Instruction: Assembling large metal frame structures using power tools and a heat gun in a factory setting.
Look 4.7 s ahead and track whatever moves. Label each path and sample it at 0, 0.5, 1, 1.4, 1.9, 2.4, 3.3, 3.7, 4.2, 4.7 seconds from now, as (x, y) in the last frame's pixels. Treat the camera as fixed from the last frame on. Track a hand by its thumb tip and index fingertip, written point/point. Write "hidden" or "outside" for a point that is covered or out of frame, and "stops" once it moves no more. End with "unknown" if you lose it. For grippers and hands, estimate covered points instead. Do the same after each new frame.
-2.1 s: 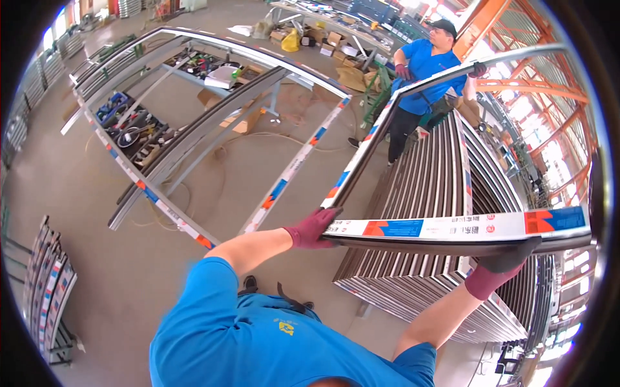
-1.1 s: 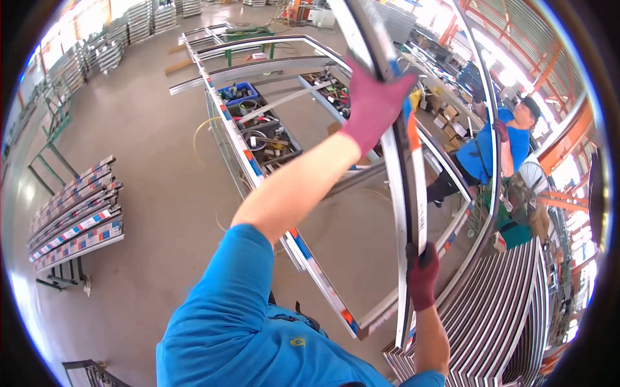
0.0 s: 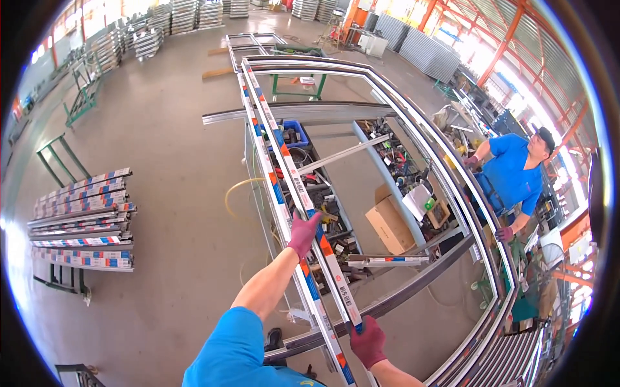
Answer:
large rectangular aluminium frame: (373, 203) (354, 207) (390, 243) (366, 220) stops
left hand: (319, 213)/(304, 206) (305, 228)/(286, 227) (291, 218)/(288, 219) (301, 220)/(292, 217) outside/(469, 373) unknown
right hand: (351, 326)/(361, 326) (327, 327)/(338, 326) (318, 322)/(329, 318) (356, 366)/(377, 351) outside outside unknown

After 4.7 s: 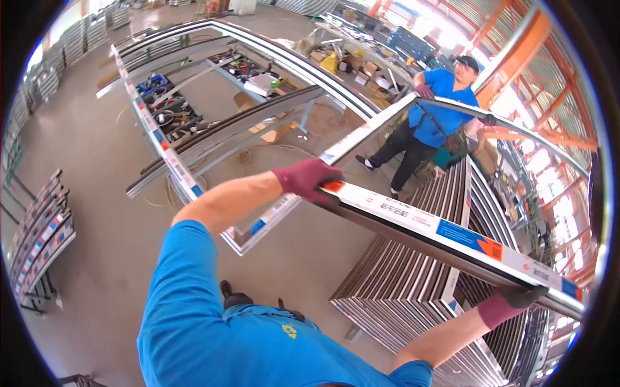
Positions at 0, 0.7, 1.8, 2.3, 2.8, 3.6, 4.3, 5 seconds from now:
large rectangular aluminium frame: (460, 189) (426, 106) (200, 79) (200, 78) (190, 80) (179, 38) stops
left hand: (330, 202)/(340, 183) (248, 196)/(255, 138) (137, 78)/(145, 80) (135, 79)/(139, 88) (127, 68)/(127, 77) (83, 101)/(86, 104) (71, 104)/(71, 107) (101, 77)/(101, 79)
right hand: (546, 288)/(546, 267) outside (149, 109)/(155, 100) (158, 118)/(167, 111) (151, 117)/(163, 112) (126, 66)/(133, 63) (119, 53)/(126, 54) (133, 49)/(138, 43)

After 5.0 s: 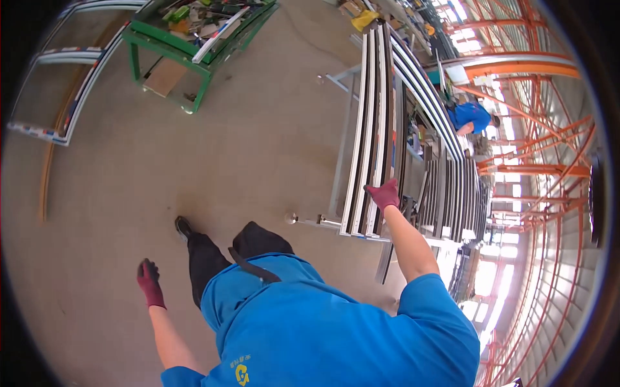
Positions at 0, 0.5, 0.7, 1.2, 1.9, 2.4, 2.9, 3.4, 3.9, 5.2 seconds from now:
short aluminium profile strip: (219, 35) (219, 35) (219, 35) (219, 35) (220, 34) (293, 22) (384, 133) (383, 146) (381, 150) (391, 153)
left hand: (147, 264)/(149, 263) (132, 214)/(135, 215) (125, 184)/(128, 186) (148, 95)/(148, 93) (177, 36)/(176, 35) (270, 29)/(268, 29) (357, 88)/(372, 82) (322, 107)/(332, 103) (313, 93)/(321, 91) (205, 65)/(199, 62)
right hand: (366, 187)/(392, 180) (369, 196)/(395, 188) (370, 199)/(397, 194) (361, 185)/(389, 181) (208, 47)/(224, 44) (263, 29)/(283, 25) (376, 140)/(382, 145) (383, 144)/(379, 155) (369, 151)/(377, 163) (309, 99)/(312, 96)

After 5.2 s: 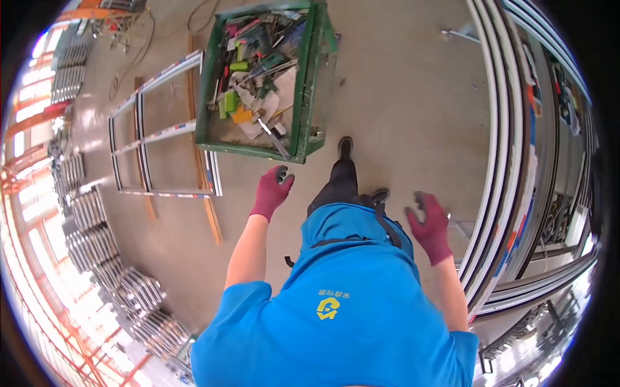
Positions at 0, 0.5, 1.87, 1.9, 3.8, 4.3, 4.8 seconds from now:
mallet with yellow head: (270, 135) (270, 129) (466, 341) (468, 340) hidden (314, 272) (336, 302)
small metal punch jig: (281, 129) (281, 129) (401, 85) (419, 89) (550, 139) (535, 119) (531, 147)
left hand: (294, 179)/(287, 171) (273, 151)/(265, 144) (398, 86)/(393, 62) (414, 89)/(411, 64) (539, 129)/(547, 114) (535, 119)/(535, 119) (531, 143)/(524, 145)
right hand: (412, 212)/(420, 197) (279, 152)/(286, 141) (455, 329)/(459, 331) (456, 328)/(461, 330) unknown

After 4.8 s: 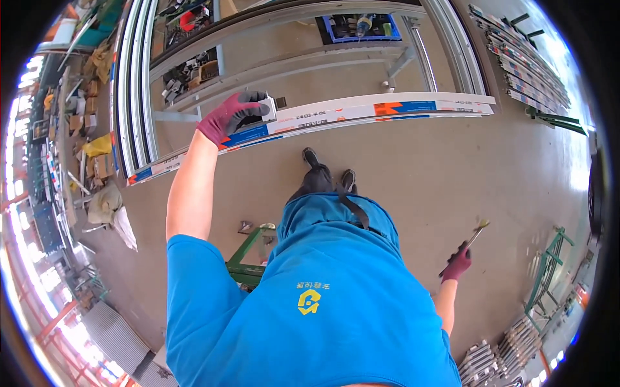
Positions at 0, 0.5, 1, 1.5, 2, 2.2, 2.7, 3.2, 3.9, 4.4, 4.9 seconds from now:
mallet with yellow head: (472, 242) (441, 68) (305, 75) (302, 91) (303, 100) (312, 64) (299, 98) (297, 82) (311, 107) (260, 71) (233, 248)
small metal punch jig: (268, 107) (280, 112) (279, 121) (281, 127) (280, 128) (280, 127) (281, 129) (281, 127) (281, 124) (237, 88) (226, 256)
left hand: (263, 107)/(272, 102) (277, 119)/(282, 114) (279, 133)/(275, 117) (280, 138)/(270, 118) (279, 141)/(271, 118) (281, 141)/(271, 117) (282, 145)/(268, 119) (281, 145)/(272, 118) (283, 140)/(276, 118) (249, 94)/(219, 83) (231, 257)/(220, 261)
right hand: (466, 243)/(459, 247) (441, 91)/(436, 91) (324, 74)/(331, 84) (318, 86)/(333, 98) (321, 82)/(327, 93) (327, 80)/(330, 89) (315, 89)/(325, 100) (315, 81)/(318, 93) (331, 99)/(336, 105) (285, 78)/(278, 81) (262, 242)/(252, 243)

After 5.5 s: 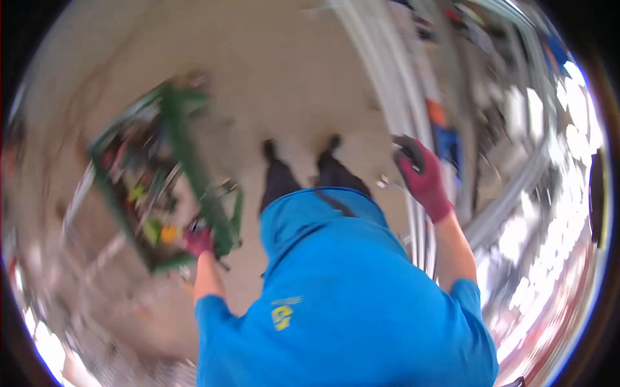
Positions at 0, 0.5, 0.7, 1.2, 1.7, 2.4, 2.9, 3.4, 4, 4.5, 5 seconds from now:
short aluminium profile strip: (438, 215) (438, 215) (438, 215) (437, 234) (438, 238) (432, 242) (435, 246) (434, 239) (432, 232) stops
blue power drill: (450, 173) (450, 173) (450, 173) (450, 173) (450, 173) (450, 173) (450, 173) (440, 175) (501, 160) (452, 152) (442, 155)
left hand: (207, 228)/(185, 228) (199, 216)/(197, 211) (279, 154)/(267, 136) (438, 173)/(441, 164) (429, 168)/(435, 160) (424, 179)/(430, 166) (423, 179)/(429, 168) (430, 182)/(431, 170) (441, 176)/(453, 145) (477, 143)/(498, 128) (425, 64)/(418, 30)
right hand: (400, 158)/(397, 142) (461, 222)/(457, 222) (458, 235)/(454, 234) (439, 265)/(436, 261) (434, 270)/(445, 265) (474, 214)/(480, 210) (468, 181)/(471, 178) (452, 184)/(452, 182) (510, 182)/(517, 183) (490, 193)/(508, 169) (489, 174)/(479, 150)

